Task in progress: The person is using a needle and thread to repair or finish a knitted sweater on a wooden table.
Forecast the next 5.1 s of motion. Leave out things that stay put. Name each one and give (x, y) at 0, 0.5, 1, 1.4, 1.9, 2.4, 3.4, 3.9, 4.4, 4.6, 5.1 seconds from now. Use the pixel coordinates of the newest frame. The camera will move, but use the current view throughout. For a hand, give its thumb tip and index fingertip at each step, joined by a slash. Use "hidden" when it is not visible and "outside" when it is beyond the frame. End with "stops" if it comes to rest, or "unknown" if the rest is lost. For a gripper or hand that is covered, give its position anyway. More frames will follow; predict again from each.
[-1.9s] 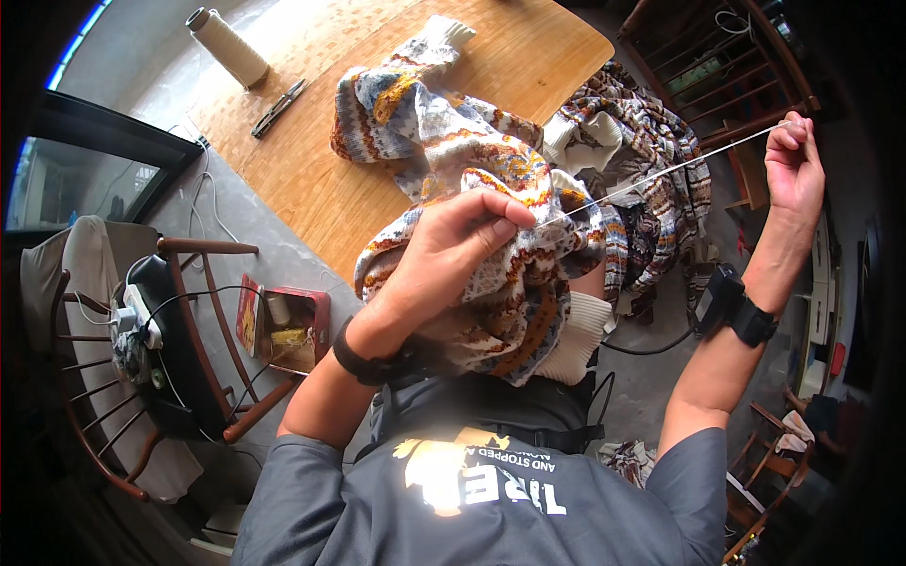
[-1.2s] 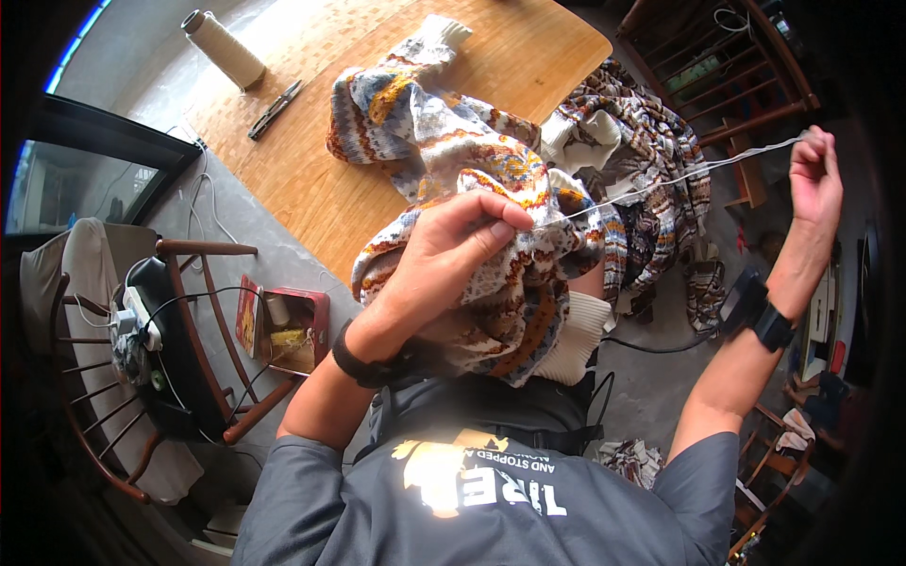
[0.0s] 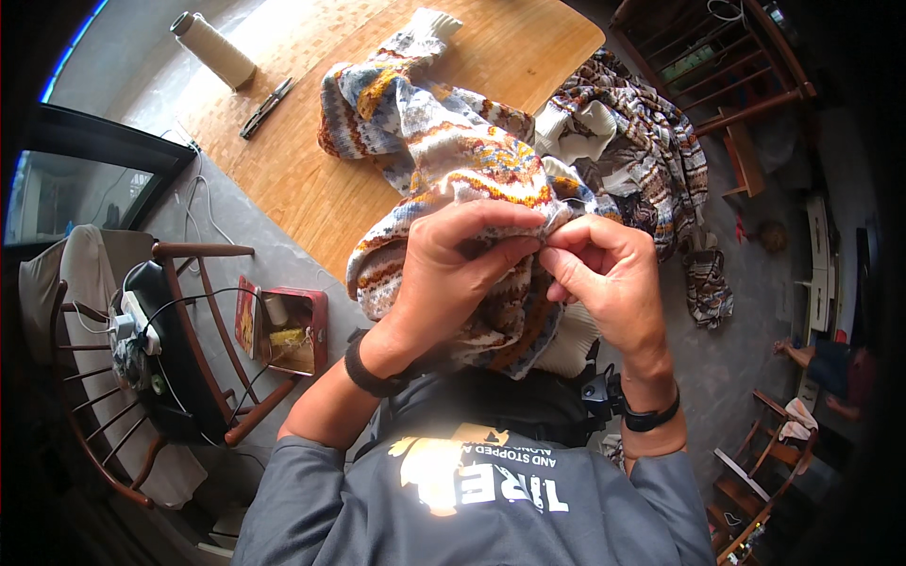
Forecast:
patterned knitted sweater: (470, 187) (466, 182) (464, 179) (452, 173) (447, 172) (450, 169) (443, 175) (452, 177) (458, 180) stops
needle with white thread: (544, 242) (540, 238) (558, 226) (530, 250) (553, 217) (564, 188) (578, 221) (584, 237) (557, 239) (558, 238) (562, 232)
left hand: (527, 240)/(532, 216) (532, 241)/(524, 208) (533, 234)/(540, 199) (532, 223)/(516, 161) (525, 221)/(506, 161) (524, 222)/(508, 161) (532, 234)/(529, 187) (534, 224)/(537, 207) (538, 224)/(543, 188) stops
right hand: (544, 252)/(545, 248) (551, 236)/(566, 227) (572, 223)/(577, 219) (557, 251)/(556, 240) (573, 220)/(576, 209) (584, 187)/(581, 166) unknown

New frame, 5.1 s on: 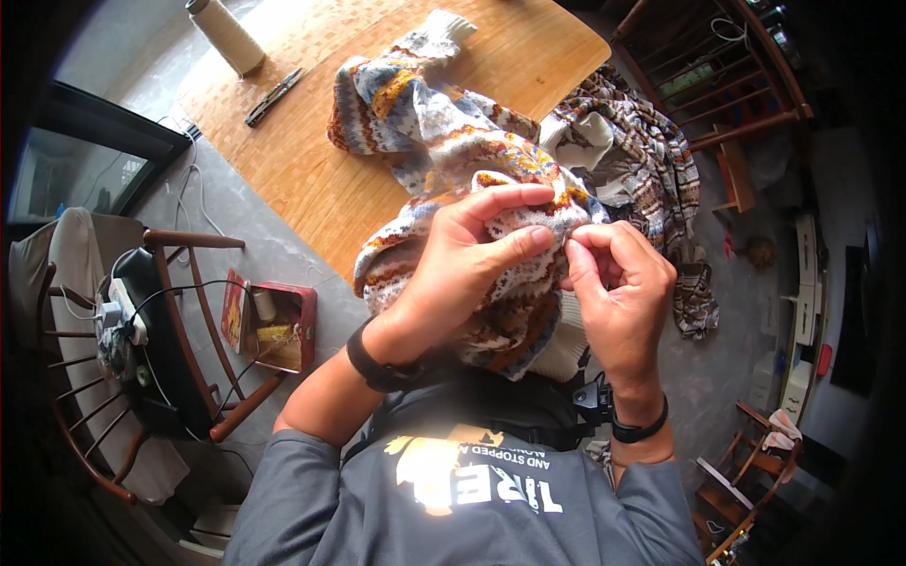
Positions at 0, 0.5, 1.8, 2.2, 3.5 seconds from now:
needle with white thread: (568, 236) (567, 236) (577, 206) hidden (535, 225)
left hand: (548, 229)/(550, 190) (546, 231)/(544, 191) (548, 258)/(553, 200) (524, 250)/(544, 197) (523, 269)/(548, 193)
right hand: (578, 239)/(582, 239) (572, 239)/(573, 243) (601, 189)/(607, 191) unknown

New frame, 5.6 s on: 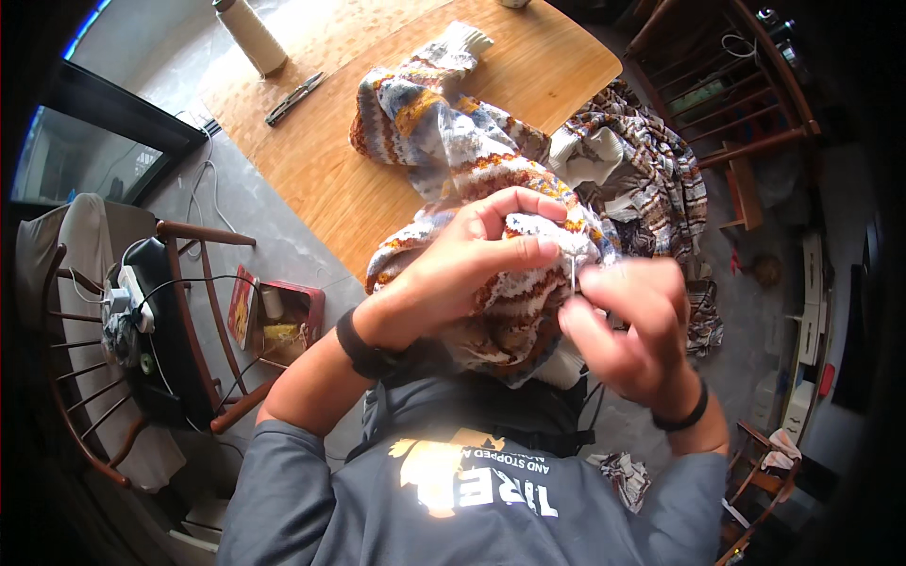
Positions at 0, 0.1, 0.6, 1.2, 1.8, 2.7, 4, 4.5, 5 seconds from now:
needle with white thread: (573, 277) (613, 315) (632, 354) (599, 236) (627, 230) (622, 384) (564, 276) (568, 272) (591, 246)
left hand: (561, 247)/(566, 215) (561, 238)/(557, 217) (579, 250)/(572, 216) (564, 247)/(557, 212) (562, 239)/(549, 215) (553, 231)/(544, 210) (558, 264)/(542, 236) (559, 262)/(545, 238) (554, 277)/(551, 247)
right hand: (582, 301)/(582, 300) (669, 394)/(700, 391) (691, 497)/(684, 477) (603, 237)/(605, 217) (668, 231)/(682, 201) (769, 447)/(763, 438) (570, 276)/(572, 274) (573, 269)/(586, 268) (609, 231)/(609, 235)

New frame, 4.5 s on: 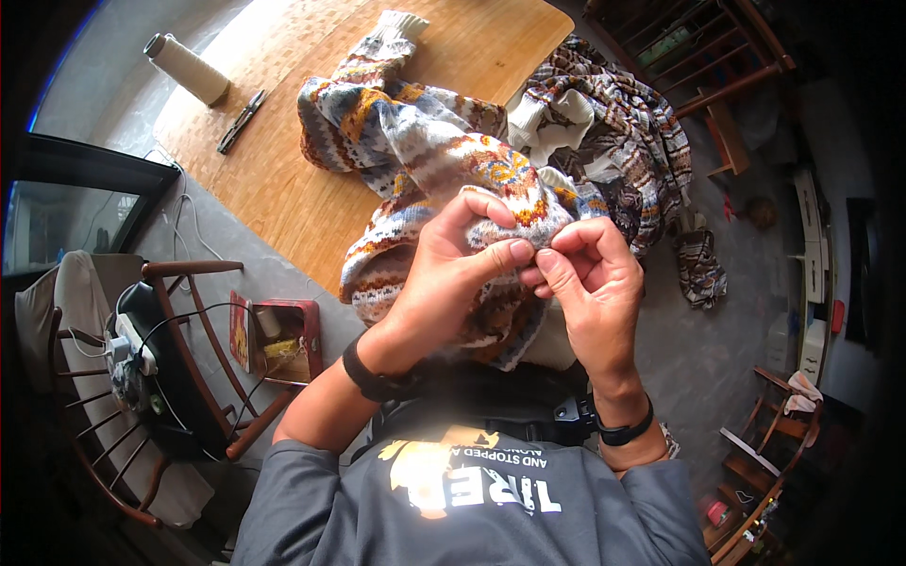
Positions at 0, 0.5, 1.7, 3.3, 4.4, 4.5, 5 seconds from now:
needle with white thread: (538, 250) (558, 219) (545, 217) (536, 253) (624, 256) (550, 268) (536, 245)
left hand: (525, 242)/(507, 219) (525, 258)/(516, 227) (533, 262)/(528, 210) (524, 241)/(520, 206) (531, 233)/(524, 196) stops
right hand: (543, 246)/(557, 243) (575, 200)/(576, 204) (552, 221)/(561, 219) (541, 257)/(546, 257) (666, 251)/(675, 257) (562, 264)/(565, 263) (544, 245)/(549, 247)

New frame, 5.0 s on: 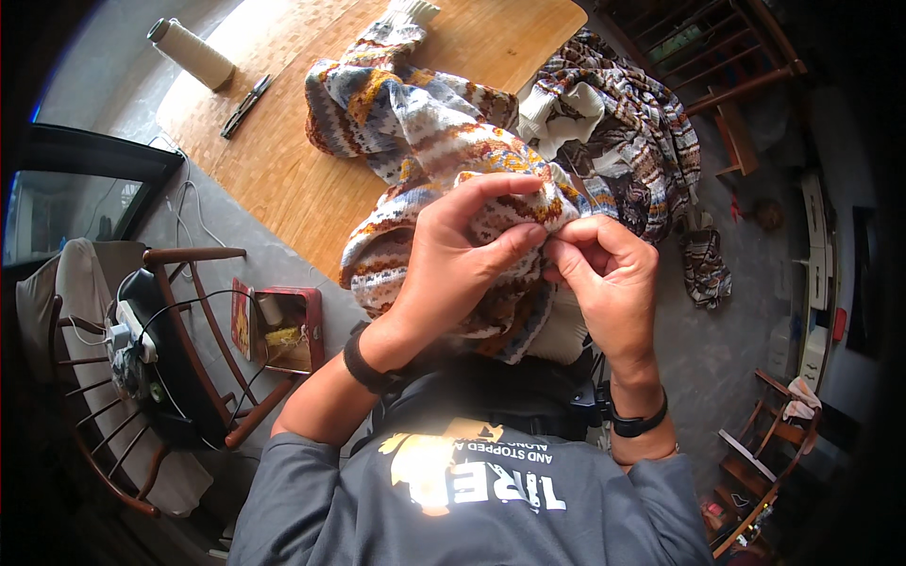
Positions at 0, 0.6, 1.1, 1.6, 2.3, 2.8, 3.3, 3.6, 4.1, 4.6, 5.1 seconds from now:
patterned knitted sweater: (453, 170) (452, 172) (462, 170) (446, 180) (440, 210) (562, 233) (456, 203) (433, 198) (420, 210) (436, 195) (429, 215)
needle with white thread: (548, 236) (562, 204) (690, 219) (566, 224) hidden hidden hidden hidden hidden (724, 106) (442, 167)
left hand: (541, 231)/(532, 184) (538, 240)/(554, 177) (530, 241)/(549, 197) (539, 239)/(550, 217) (352, 157)/(353, 137) (447, 173)/(464, 93) (380, 202)/(394, 156) (365, 202)/(394, 164) (289, 216)/(304, 199) (360, 178)/(368, 131) (417, 134)/(411, 145)
right hand: (555, 237)/(561, 239) (570, 202)/(573, 205) (792, 186)/(787, 189) (578, 236)/(569, 228) (608, 285)/(610, 255) (765, 306)/(761, 300) (650, 55)/(656, 57) (501, 206)/(499, 172) (530, 163)/(530, 173) (836, 141)/(833, 119) (449, 194)/(436, 168)

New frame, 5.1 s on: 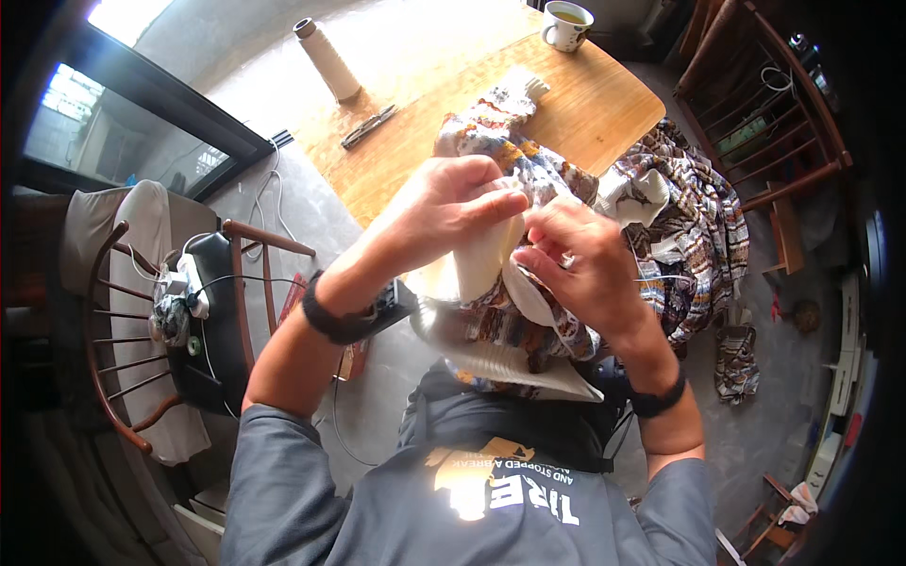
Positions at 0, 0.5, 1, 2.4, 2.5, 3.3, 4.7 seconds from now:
patterned knitted sweater: (512, 262) (520, 246) (531, 245) (528, 241) (528, 241) (535, 241) (534, 250)
needle with white thread: (529, 226) (554, 267) hidden (555, 274) (555, 273) (561, 278) (675, 214)
left hand: (517, 197)/(508, 203) (548, 260)/(544, 252) (545, 279)/(546, 264) (545, 273)/(549, 264) (544, 271)/(548, 263) (550, 268)/(558, 261) (552, 282)/(557, 278)
right hand: (531, 249)/(526, 226) (549, 271)/(550, 256) (575, 268)/(556, 276) (575, 289)/(570, 274) (580, 288)/(572, 272) (562, 293)/(563, 282) (783, 133)/(775, 126)

